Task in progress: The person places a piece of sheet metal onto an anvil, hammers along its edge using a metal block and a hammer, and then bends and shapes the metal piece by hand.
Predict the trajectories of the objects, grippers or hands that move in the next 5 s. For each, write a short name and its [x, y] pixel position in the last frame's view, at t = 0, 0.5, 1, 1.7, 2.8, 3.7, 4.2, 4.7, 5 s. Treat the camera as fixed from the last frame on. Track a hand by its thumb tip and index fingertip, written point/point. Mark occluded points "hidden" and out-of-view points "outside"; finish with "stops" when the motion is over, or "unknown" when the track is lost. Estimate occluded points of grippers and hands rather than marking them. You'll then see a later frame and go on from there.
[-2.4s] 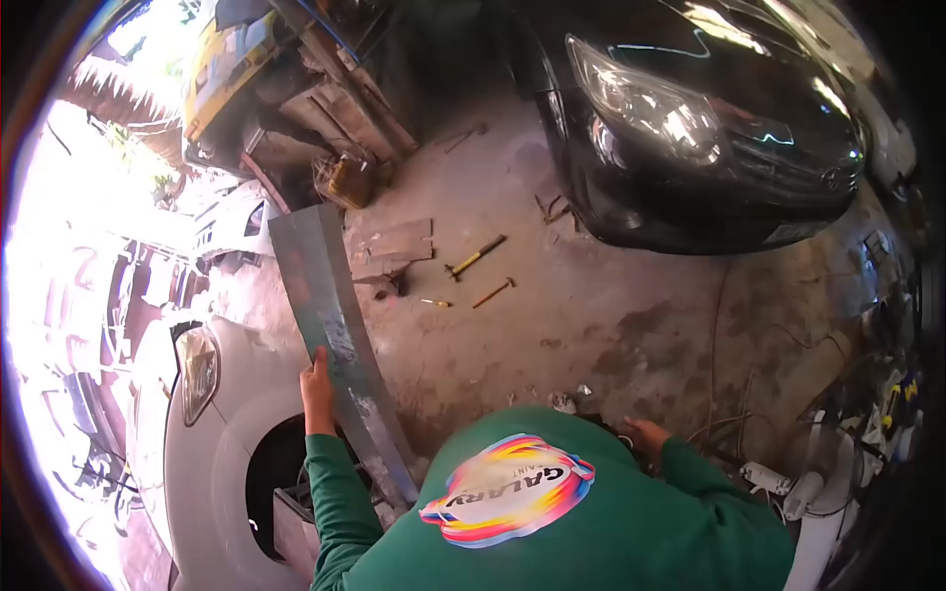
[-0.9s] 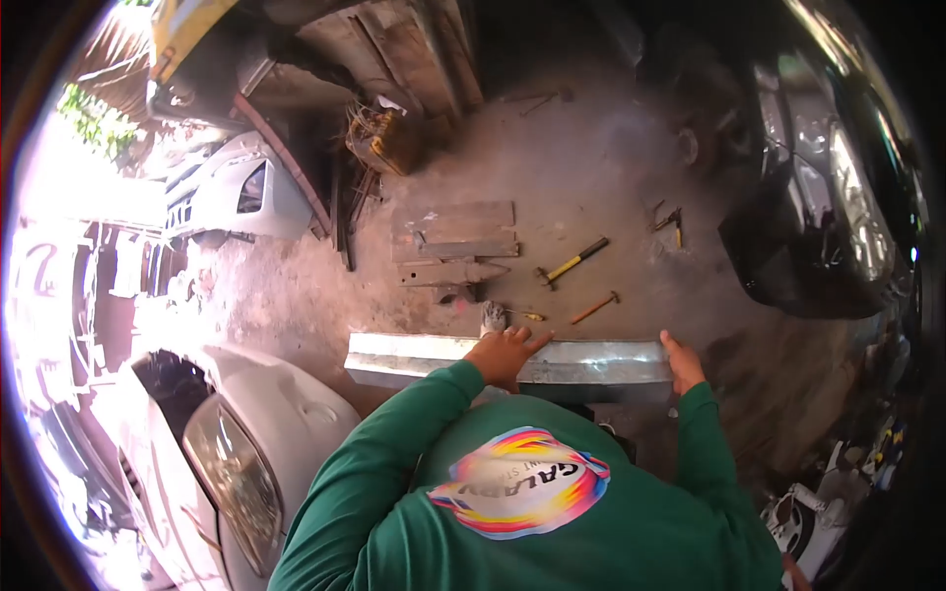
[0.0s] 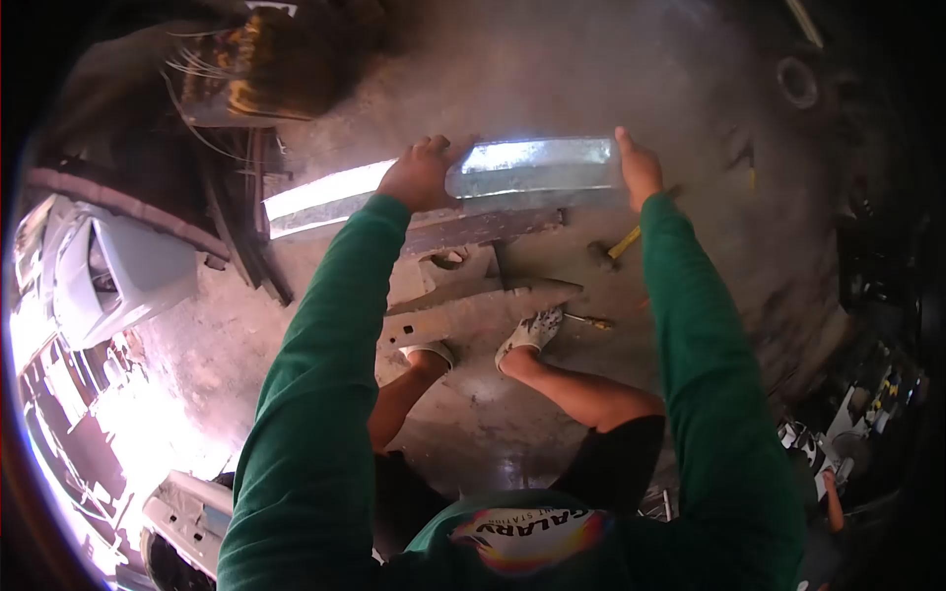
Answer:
long galvanized sheet metal panel: [448, 177] [448, 190] [485, 188] [483, 195] [501, 189] [489, 190] [489, 190] [476, 189] [486, 160]
yellow-handled ball-peen hammer: [627, 241] [627, 241] [627, 241] [627, 241] [634, 238] [569, 216] [462, 217] [339, 172] [425, 180]
small dark metal block: hidden hidden [375, 234] [347, 237] [350, 225] [358, 198] [378, 198] [378, 202] [364, 210]
left hand: [455, 205]/[475, 134] [453, 196]/[447, 158] [391, 228]/[362, 239] [357, 237]/[346, 235] [358, 220]/[358, 220] [369, 199]/[359, 193] [378, 205]/[380, 198] [378, 208]/[379, 199] [371, 218]/[371, 209]
right hand: [621, 127]/[620, 146] [563, 136]/[577, 149] [614, 137]/[627, 153] [605, 146]/[616, 155] [626, 244]/[627, 234] [566, 227]/[575, 231] [457, 228]/[462, 232] [338, 183]/[343, 175] [421, 187]/[433, 185]

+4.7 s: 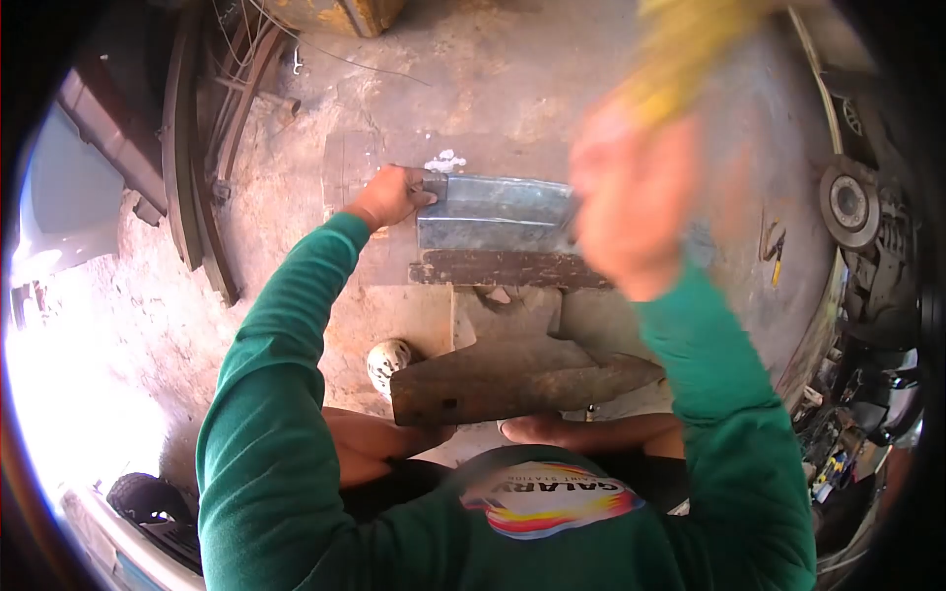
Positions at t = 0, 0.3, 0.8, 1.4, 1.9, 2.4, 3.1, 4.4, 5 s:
long galvanized sheet metal panel: [562, 216] [588, 184] [568, 166] [582, 165] [567, 166] [568, 212] [583, 219] [586, 219] [588, 236]
yellow-handled ball-peen hammer: [650, 96] [575, 186] [651, 181] [684, 309] [684, 309] [684, 309] [677, 314] [783, 210] [731, 244]
small dark metal block: [432, 189] [402, 194] [505, 160] [502, 164] [494, 159] [507, 182] [474, 182] [521, 197] [531, 211]
left hand: [429, 199]/[433, 185] [411, 210]/[411, 196] [517, 163]/[496, 150] [516, 170]/[499, 166] [508, 165]/[488, 168] [513, 191]/[499, 181] [474, 195]/[470, 184] [525, 199]/[516, 187] [532, 221]/[525, 210]
right hand: [596, 115]/[592, 105] [563, 194]/[575, 197] [640, 183]/[647, 191] [665, 251]/[686, 231] [698, 132]/[712, 143] [702, 216]/[712, 223] [653, 311]/[662, 301] [681, 169]/[675, 177] [659, 231]/[661, 244]

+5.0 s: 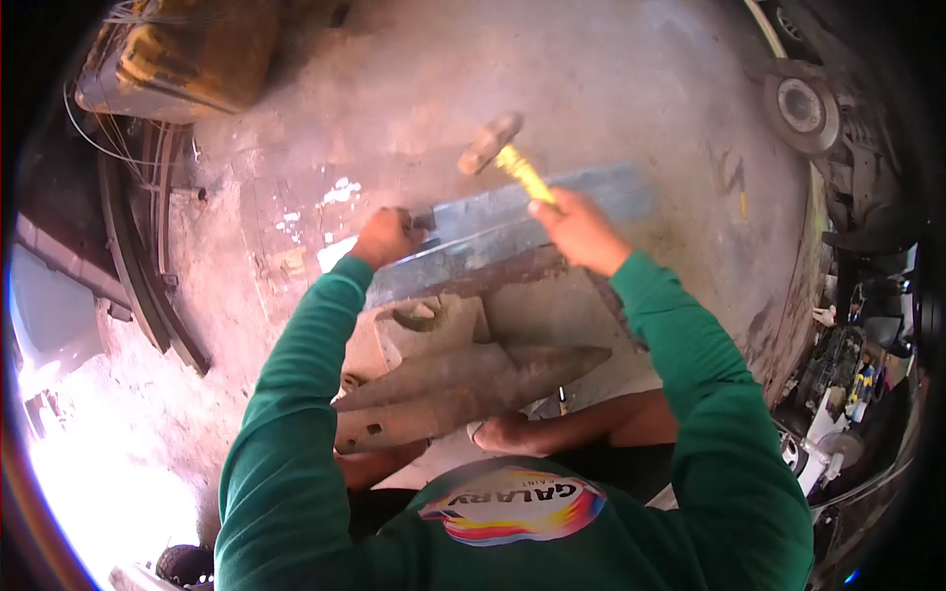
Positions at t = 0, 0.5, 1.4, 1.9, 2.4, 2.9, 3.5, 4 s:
long galvanized sheet metal panel: [491, 229] [490, 226] [433, 222] [438, 227] [430, 224] [432, 228] [422, 230] [413, 232]
yellow-handled ball-peen hammer: [544, 201] [639, 216] [676, 286] [669, 265] [665, 257] [586, 241] [416, 149] [485, 58]
small dark metal block: [420, 223] [321, 269] [250, 238] [480, 201] [406, 184] [387, 202] stops
left hand: [422, 233]/[416, 224] [325, 274]/[330, 279] [256, 246]/[255, 249] [478, 212]/[464, 205] [412, 202]/[407, 199] [401, 210]/[399, 205] [406, 204]/[378, 209] [404, 208]/[377, 213]
right hand: [533, 205]/[547, 218] [603, 231]/[617, 236] [651, 290]/[662, 284] [650, 270]/[656, 275] [653, 265]/[656, 274] [575, 251]/[587, 264] [440, 153]/[461, 160] outside/[455, 13]

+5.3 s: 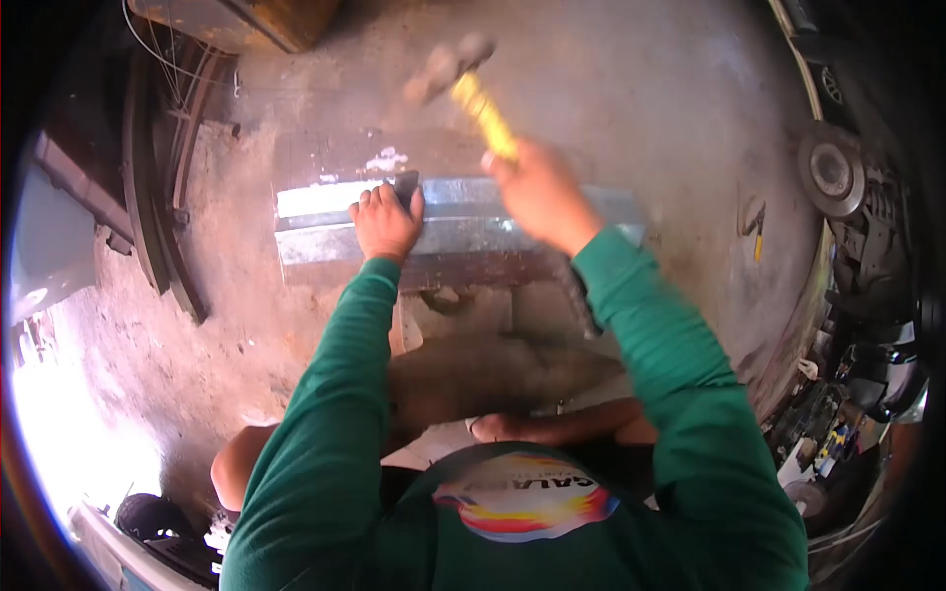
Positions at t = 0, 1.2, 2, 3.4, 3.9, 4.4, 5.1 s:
long galvanized sheet metal panel: [458, 217] [476, 220] [480, 231] [478, 225] [453, 212] [431, 211] [455, 211]
yellow-handled ball-peen hammer: [510, 155] [774, 179] [610, 230] [661, 333] hidden hidden [662, 333]
small dark metal block: [405, 188] [479, 192] [509, 205] [280, 257] [265, 246] [430, 184] [468, 189]
left hand: [417, 193]/[390, 198] [484, 200]/[471, 189] [510, 219]/[502, 206] [276, 247]/[271, 269] [277, 247]/[263, 255] [438, 175]/[432, 164] [490, 189]/[457, 186]
right hand: [483, 160]/[501, 171] [798, 94]/[769, 88] [618, 229]/[622, 225] [628, 234]/[628, 229] [602, 235]/[607, 237] [585, 236]/[591, 233] [630, 325]/[643, 311]

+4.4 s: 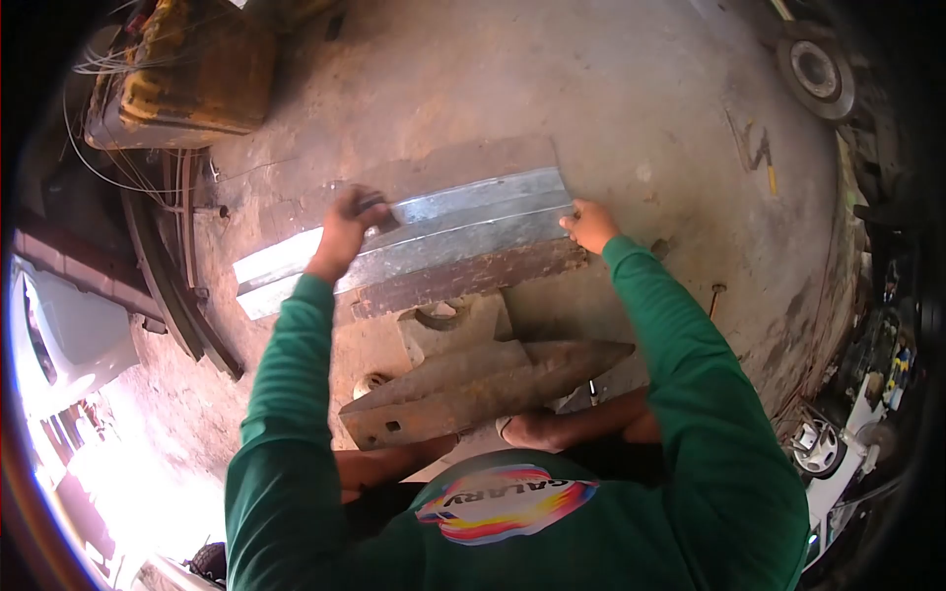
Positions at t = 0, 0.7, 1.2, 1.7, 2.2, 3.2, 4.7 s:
long galvanized sheet metal panel: [406, 236] [418, 233] [391, 241] [385, 242] [386, 243] [405, 241] [408, 241]
yellow-handled ball-peen hammer: hidden [671, 300] [654, 283] [415, 172] [509, 12] [530, 181] [588, 201]
small dark metal block: [380, 216] [425, 208] [426, 205] [426, 203] [426, 204] [462, 198] [440, 208]
left hand: [383, 206]/[378, 197] [445, 202]/[416, 208] [439, 200]/[415, 209] [439, 201]/[414, 210] [437, 202]/[415, 211] [473, 203]/[449, 202] [456, 202]/[432, 202]
right hand: [562, 220]/[571, 215] [643, 299]/[656, 281] [651, 282]/[665, 277] [472, 189]/[486, 178] outside [548, 215]/[562, 217] [584, 227]/[601, 231]

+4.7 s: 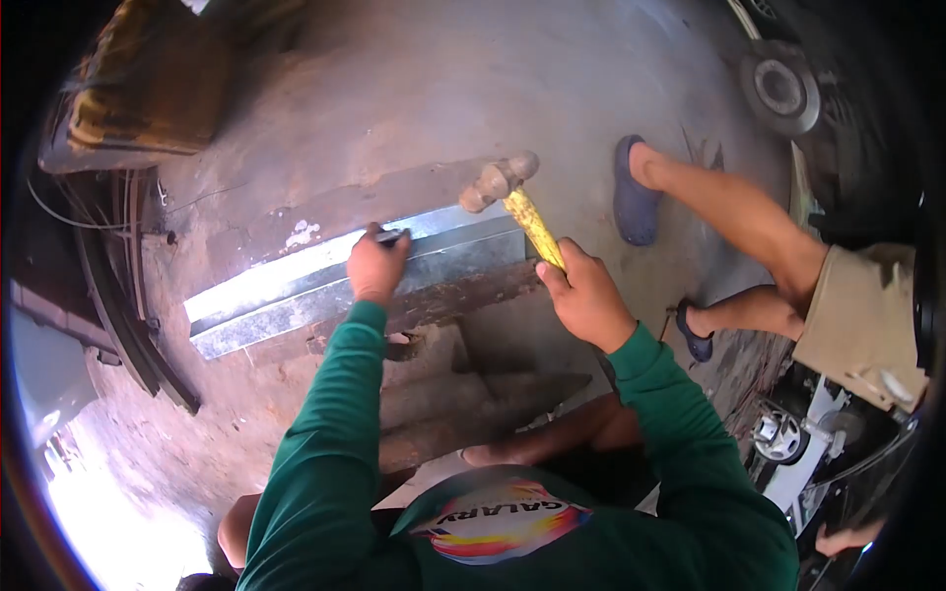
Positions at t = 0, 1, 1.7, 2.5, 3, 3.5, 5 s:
long galvanized sheet metal panel: [359, 273] [355, 269] [353, 273] [372, 267] [377, 264] [375, 256] [351, 257]
yellow-handled ball-peen hammer: [554, 259] [537, 219] [506, 245] [657, 185] [624, 218] [593, 239] [604, 264]
small dark metal block: [392, 238] [430, 220] [438, 217] [467, 212] [500, 215] [493, 216] [321, 355]
left hand: [408, 232]/[383, 231] [443, 231]/[433, 212] [449, 232]/[441, 214] [477, 225]/[461, 208] [507, 230]/[496, 214] [499, 236]/[484, 220] [315, 309]/[308, 248]
right hand: [542, 265]/[559, 268] [519, 224]/[536, 224] [503, 257]/[516, 250] [622, 185]/[638, 180] [609, 225]/[615, 233] [585, 249]/[596, 247] [596, 264]/[601, 258]

